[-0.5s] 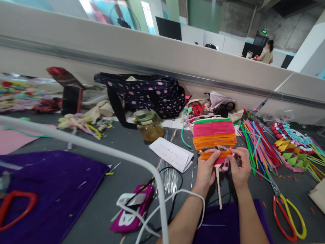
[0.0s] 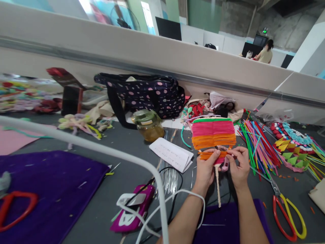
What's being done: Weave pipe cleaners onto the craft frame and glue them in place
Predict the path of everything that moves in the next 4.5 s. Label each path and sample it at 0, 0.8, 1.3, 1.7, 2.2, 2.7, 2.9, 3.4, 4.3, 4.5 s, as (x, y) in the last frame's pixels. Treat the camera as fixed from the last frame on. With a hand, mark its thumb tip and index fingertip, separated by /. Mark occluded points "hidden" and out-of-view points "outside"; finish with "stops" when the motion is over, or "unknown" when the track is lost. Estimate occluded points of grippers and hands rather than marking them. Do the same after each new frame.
craft frame woven with pink and orange pipe cleaners: (214, 142) (216, 142) (217, 143) (220, 142) (222, 142) (220, 142) (219, 142) (218, 141) (221, 141) (220, 141)
left hand: (220, 151)/(218, 151) (222, 151)/(220, 152) (223, 152)/(220, 153) (220, 150)/(223, 151) stops
right hand: (230, 155)/(228, 152) (230, 150)/(228, 154) (230, 150)/(228, 153) (233, 150)/(232, 151) (235, 149)/(233, 149) (234, 149)/(232, 149) (233, 149)/(232, 148) (235, 148)/(233, 147) (239, 149)/(236, 155) (241, 148)/(235, 154)

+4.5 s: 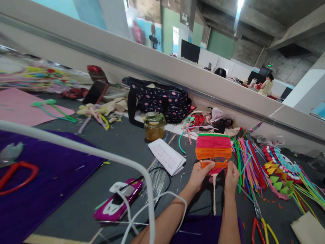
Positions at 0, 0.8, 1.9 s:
craft frame woven with pink and orange pipe cleaners: (213, 153) (207, 151) (207, 150)
left hand: (215, 164)/(214, 164) (210, 160)/(210, 160) (210, 159)/(210, 159)
right hand: (231, 163)/(225, 168) (232, 162)/(231, 168) (221, 164)/(225, 157)

